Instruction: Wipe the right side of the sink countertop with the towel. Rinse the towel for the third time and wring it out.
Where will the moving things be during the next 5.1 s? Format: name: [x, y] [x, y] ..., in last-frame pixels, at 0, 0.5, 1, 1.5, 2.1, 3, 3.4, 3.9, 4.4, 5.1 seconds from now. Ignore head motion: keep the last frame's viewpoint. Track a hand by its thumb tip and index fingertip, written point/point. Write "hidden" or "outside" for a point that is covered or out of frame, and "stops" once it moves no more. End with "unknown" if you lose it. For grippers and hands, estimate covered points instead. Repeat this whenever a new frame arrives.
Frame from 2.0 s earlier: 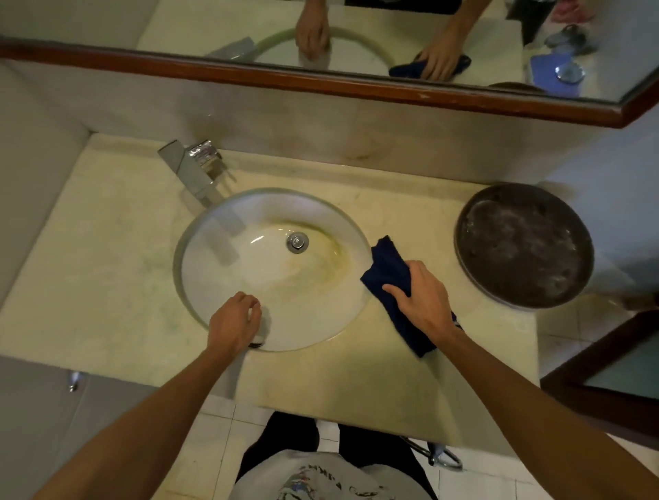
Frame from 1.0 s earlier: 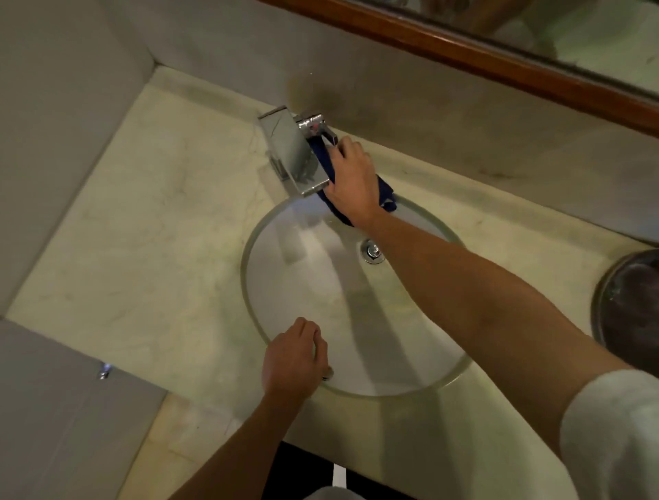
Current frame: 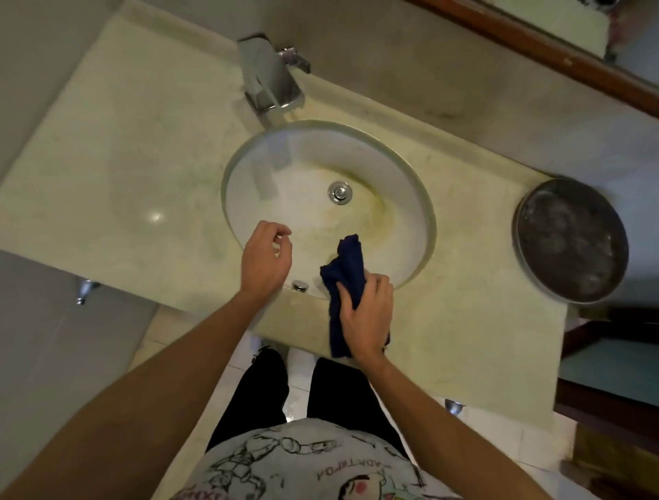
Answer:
dark blue towel: [348, 294] [215, 225] [279, 287] [431, 223] [359, 140] [271, 159] [284, 154] [392, 229] [324, 263] [293, 150]
left hand: [282, 238]/[289, 236] [176, 222]/[174, 214] [192, 229]/[192, 221] [265, 232]/[263, 224] [273, 227]/[266, 225] [263, 220]/[242, 205] [267, 222]/[249, 209] [267, 224]/[255, 213] [269, 222]/[258, 212] [305, 171]/[292, 157]
right hand: [344, 285]/[359, 280] [205, 218]/[219, 207] [273, 280]/[278, 263] [428, 214]/[438, 207] [347, 135]/[352, 121] [265, 147]/[278, 138] [301, 159]/[284, 140] [413, 240]/[403, 217] [327, 271]/[332, 261] [339, 119]/[339, 104]

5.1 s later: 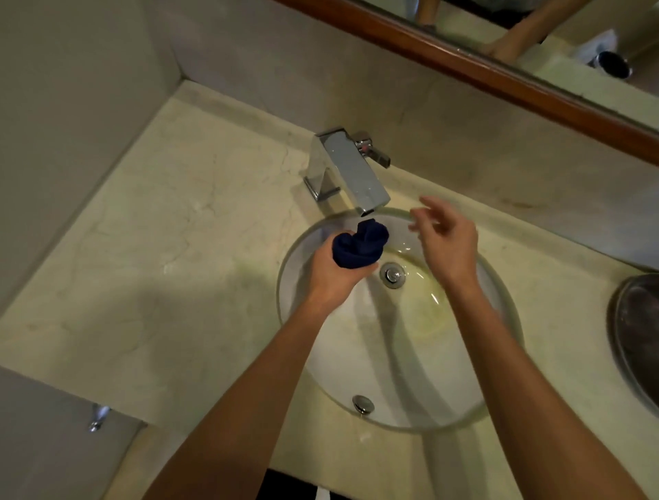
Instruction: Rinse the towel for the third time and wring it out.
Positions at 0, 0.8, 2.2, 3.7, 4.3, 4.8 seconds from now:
dark blue towel: [360, 244] [375, 260] [351, 252] [372, 268] [404, 294] [390, 308]
left hand: [374, 269]/[358, 251] [377, 268]/[383, 251] [371, 259]/[371, 244] [381, 255]/[373, 240] [401, 234]/[401, 223] [401, 258]/[398, 273]
right hand: [419, 217]/[418, 200] [386, 237]/[367, 268] [344, 247]/[350, 252] [396, 150]/[392, 136] [419, 268]/[353, 302] [378, 326]/[390, 327]

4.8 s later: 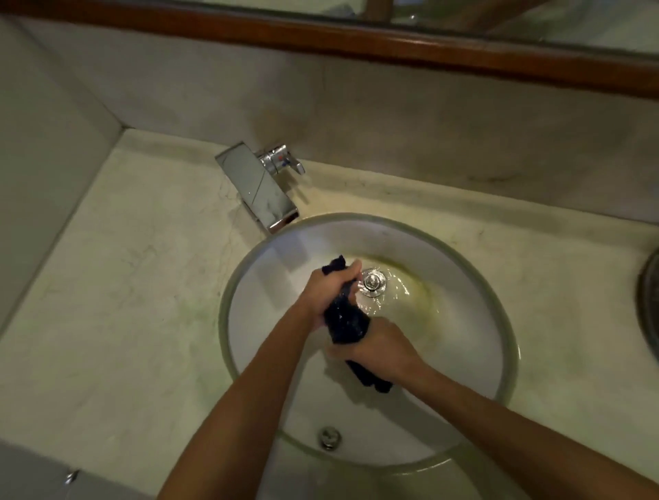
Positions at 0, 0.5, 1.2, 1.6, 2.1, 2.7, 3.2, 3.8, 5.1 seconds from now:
dark blue towel: [350, 325] [368, 322] [391, 318] [347, 323] [350, 323] [349, 304] [336, 323] [342, 326] [445, 311]
left hand: [361, 265]/[360, 282] [354, 258]/[355, 273] [358, 221]/[371, 213] [347, 287]/[340, 288] [364, 270]/[355, 284] [347, 228]/[352, 233] [345, 290]/[339, 286] [335, 288]/[334, 266] [481, 357]/[436, 290]
right hand: [334, 348]/[349, 347] [351, 340]/[363, 344] [407, 333]/[359, 344] [345, 346]/[359, 334] [339, 356]/[357, 356] [348, 355]/[313, 329] [328, 345]/[345, 331] [353, 341]/[367, 318] [453, 263]/[465, 278]

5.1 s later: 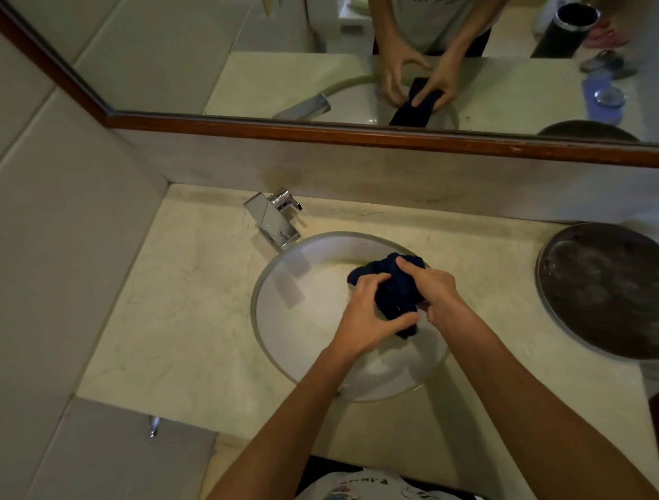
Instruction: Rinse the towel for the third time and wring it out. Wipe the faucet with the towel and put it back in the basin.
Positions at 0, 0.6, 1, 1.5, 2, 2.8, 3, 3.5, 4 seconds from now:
dark blue towel: [393, 289] [371, 296] [345, 293] [370, 275] [345, 270] [295, 303] [278, 300] [253, 254] [238, 333]
left hand: [413, 312]/[389, 277] [357, 271]/[368, 272] [315, 280]/[326, 276] [331, 267]/[331, 263] [359, 269]/[344, 257] [275, 293]/[274, 284] [257, 285]/[256, 289] [248, 235]/[229, 244] [225, 324]/[209, 339]
right hand: [396, 259]/[405, 267] [384, 282]/[373, 260] [369, 269]/[380, 280] [370, 271]/[386, 263] [353, 250]/[343, 255] [308, 302]/[313, 306] [291, 294]/[292, 295] [257, 246]/[271, 247] [247, 321]/[257, 320]

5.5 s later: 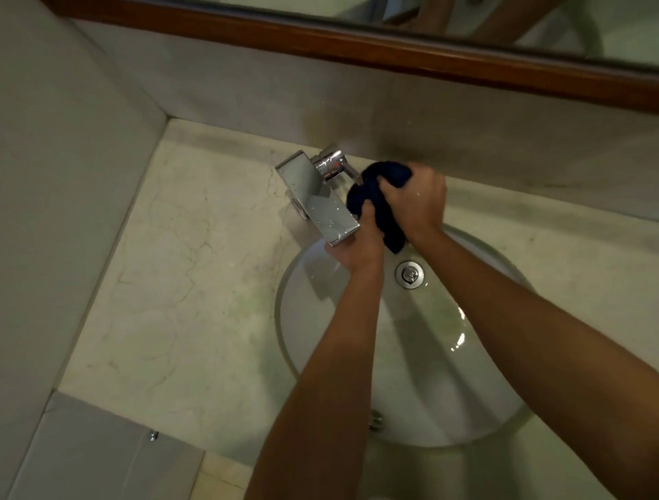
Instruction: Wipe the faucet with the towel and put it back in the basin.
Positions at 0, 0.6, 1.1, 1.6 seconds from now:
dark blue towel: [381, 199] [510, 284] outside outside
left hand: [368, 202]/[359, 221] [451, 248]/[447, 254] outside outside
right hand: [383, 176]/[392, 182] [550, 267]/[553, 258] outside outside

